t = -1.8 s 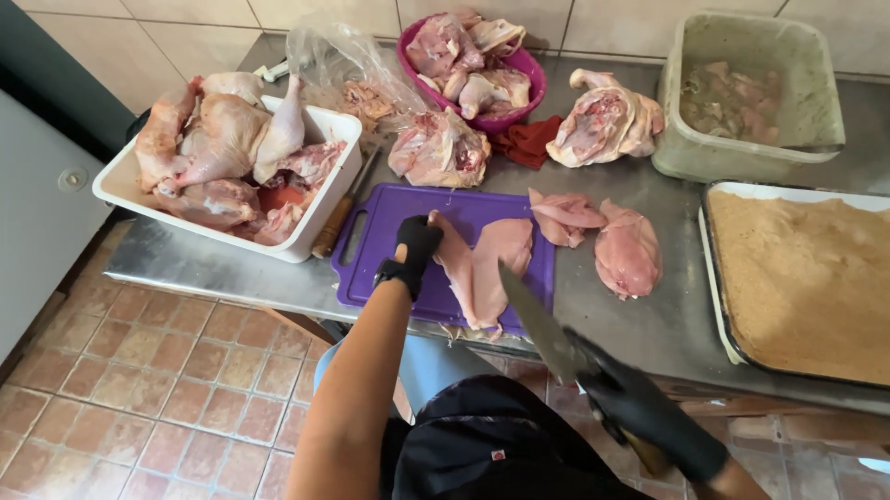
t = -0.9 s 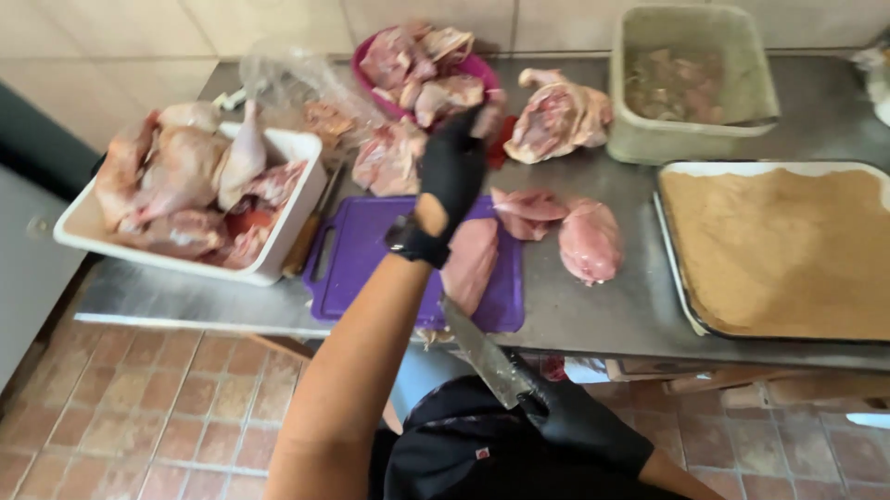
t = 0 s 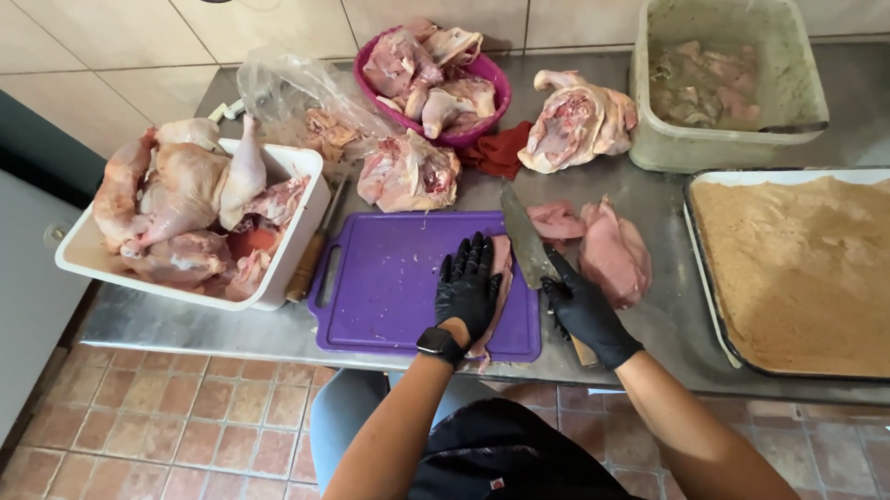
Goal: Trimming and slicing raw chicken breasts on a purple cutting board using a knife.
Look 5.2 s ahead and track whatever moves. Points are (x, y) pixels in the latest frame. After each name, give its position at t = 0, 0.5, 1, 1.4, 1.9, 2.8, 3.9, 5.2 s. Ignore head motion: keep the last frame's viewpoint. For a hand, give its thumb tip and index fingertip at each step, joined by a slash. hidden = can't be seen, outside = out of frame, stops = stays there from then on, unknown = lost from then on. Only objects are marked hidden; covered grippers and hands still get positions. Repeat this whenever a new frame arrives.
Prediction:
large kitchen knife: (533, 258) (534, 288) (519, 267) (517, 292) (528, 336) (553, 361) (537, 410) (549, 420)
boneless chicken breast piece: (495, 278) (493, 282) (493, 282) (495, 285) (498, 282) (483, 287) (491, 300) (482, 282)
thin chicken cutlet: hidden hidden hidden hidden hidden (450, 279) (476, 309) (453, 232)
left hand: (499, 276)/(490, 243) (497, 275)/(487, 243) (499, 277)/(488, 244) (501, 274)/(488, 242) (500, 275)/(486, 241) (432, 262)/(435, 254) (507, 270)/(491, 228) (435, 229)/(437, 239)
right hand: (543, 285)/(546, 249) (547, 318)/(544, 280) (519, 276)/(519, 239) (533, 318)/(521, 271) (554, 367)/(535, 325) (579, 398)/(561, 341) (560, 442)/(548, 385) (570, 464)/(558, 425)

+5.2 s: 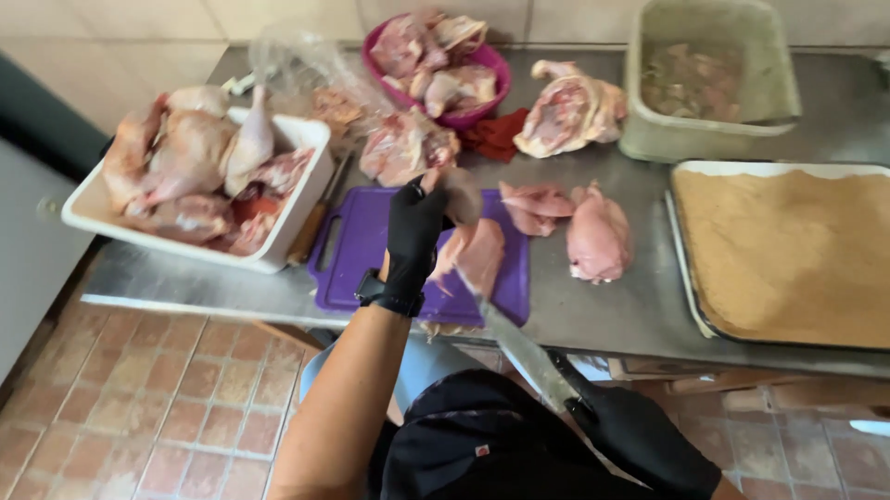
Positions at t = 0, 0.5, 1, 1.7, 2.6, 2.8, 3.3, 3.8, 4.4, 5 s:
large kitchen knife: (540, 372) (602, 369) (556, 280) (522, 241) (521, 272) (522, 285) (535, 333) (560, 355) (506, 272) (513, 312)
boneless chicken breast piece: (480, 256) (480, 256) (493, 255) (495, 253) (498, 251) (499, 250) (499, 253) (494, 255) (490, 249) (480, 250)
thin chicken cutlet: (458, 197) (624, 183) (605, 232) stops
small thin chicken cutlet: hidden hidden hidden hidden hidden hidden hidden (464, 248) (461, 261) (450, 260)
left hand: (441, 190)/(444, 199) (600, 208)/(634, 193) (484, 238)/(486, 204) (501, 247)/(484, 215) (500, 246)/(486, 214) (498, 246)/(484, 214) (503, 249)/(477, 211) (465, 230)/(446, 233) (454, 243)/(443, 238) (438, 246)/(430, 240)
right hand: (558, 409)/(548, 378) (623, 393)/(608, 361) (577, 314)/(573, 273) (536, 270)/(532, 237) (533, 298)/(525, 262) (540, 316)/(526, 269) (557, 355)/(545, 309) (594, 377)/(573, 338) (515, 303)/(509, 258) (539, 340)/(526, 302)

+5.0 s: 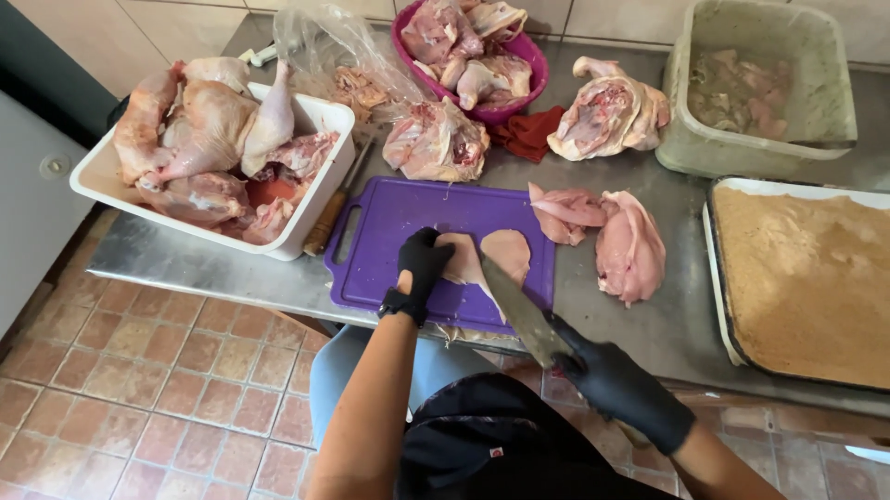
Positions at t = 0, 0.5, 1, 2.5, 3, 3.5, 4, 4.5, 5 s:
large kitchen knife: (531, 326) (518, 305) (537, 374) (713, 322) (660, 296) (614, 273) (545, 268) (510, 268) (456, 265)
boneless chicken breast piece: (506, 256) (506, 256) (506, 256) (660, 218) (625, 222) stops
small thin chicken cutlet: (463, 260) (457, 261) (425, 237) (621, 267) (621, 267) hidden hidden hidden hidden
bone-in whole chicken breast: (435, 142) (435, 142) (435, 142) (435, 142) (450, 145) (457, 161) (456, 220) stops
left hand: (454, 246)/(444, 238) (441, 251)/(436, 243) (426, 229)/(424, 225) (650, 197)/(634, 199) (466, 118)/(426, 107) (479, 154)/(454, 143) (456, 226)/(438, 225) (448, 260)/(446, 257) (428, 278)/(426, 278)
right hand: (558, 359)/(545, 317) (537, 331)/(529, 287) (560, 398)/(546, 347) (717, 367)/(737, 313) unknown

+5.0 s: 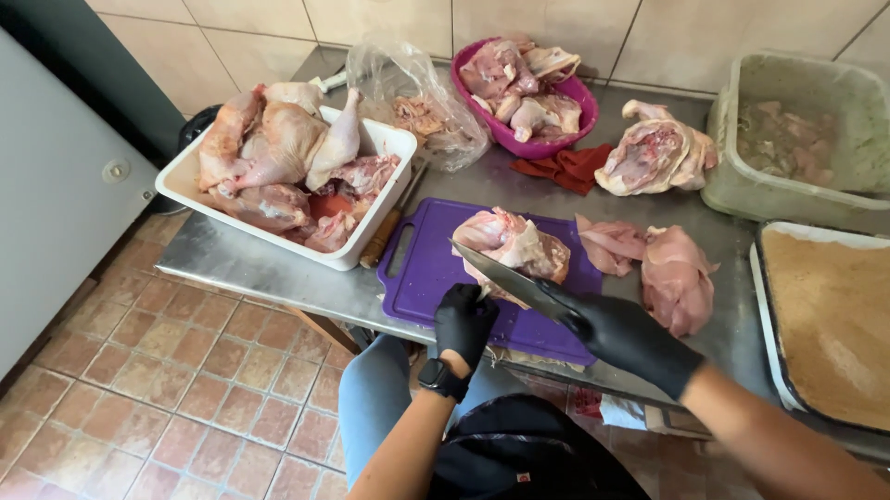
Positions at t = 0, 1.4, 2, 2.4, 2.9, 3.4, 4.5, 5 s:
large kitchen knife: (520, 287) (631, 319) (635, 339) (652, 306) (603, 274) (601, 283) (592, 236) (590, 230)
bone-in whole chicken breast: (512, 253) (521, 264) (567, 245) (579, 262) (554, 258) (554, 251) (520, 239) (527, 241)
left hand: (485, 300)/(482, 299) (471, 224)/(483, 236) (527, 178)/(536, 206) (578, 202)/(579, 226) (555, 210)/(557, 236) (544, 179)/(553, 204) (469, 239)/(470, 252) (431, 194)/(416, 172)
right hand: (559, 319)/(541, 288) (674, 386)/(659, 332) (657, 386)/(660, 341) (663, 358)/(665, 356) (611, 321)/(623, 310) (621, 317)/(626, 319) (608, 273)/(609, 273) (598, 263)/(600, 267)

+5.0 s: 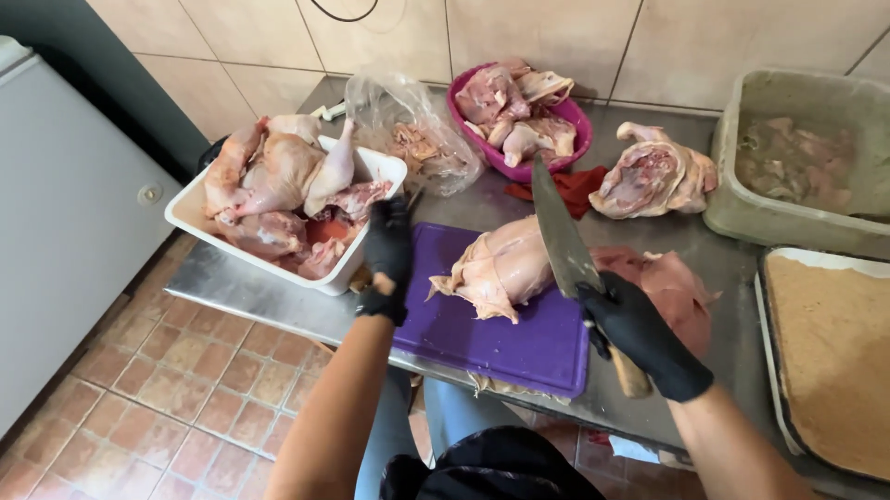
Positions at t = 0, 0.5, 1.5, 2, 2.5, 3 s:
large kitchen knife: (567, 256) (520, 194) (528, 210) (530, 212) (517, 213) (528, 203)
left hand: (414, 218)/(400, 196) (528, 295)/(501, 246) (460, 296)/(458, 273) (477, 314)/(472, 279) (485, 320)/(482, 308) (464, 318)/(462, 299)
right hand: (575, 290)/(579, 293) (526, 232)/(541, 214) (525, 245)/(543, 209) (528, 252)/(547, 218) (521, 247)/(537, 212) (527, 239)/(545, 218)

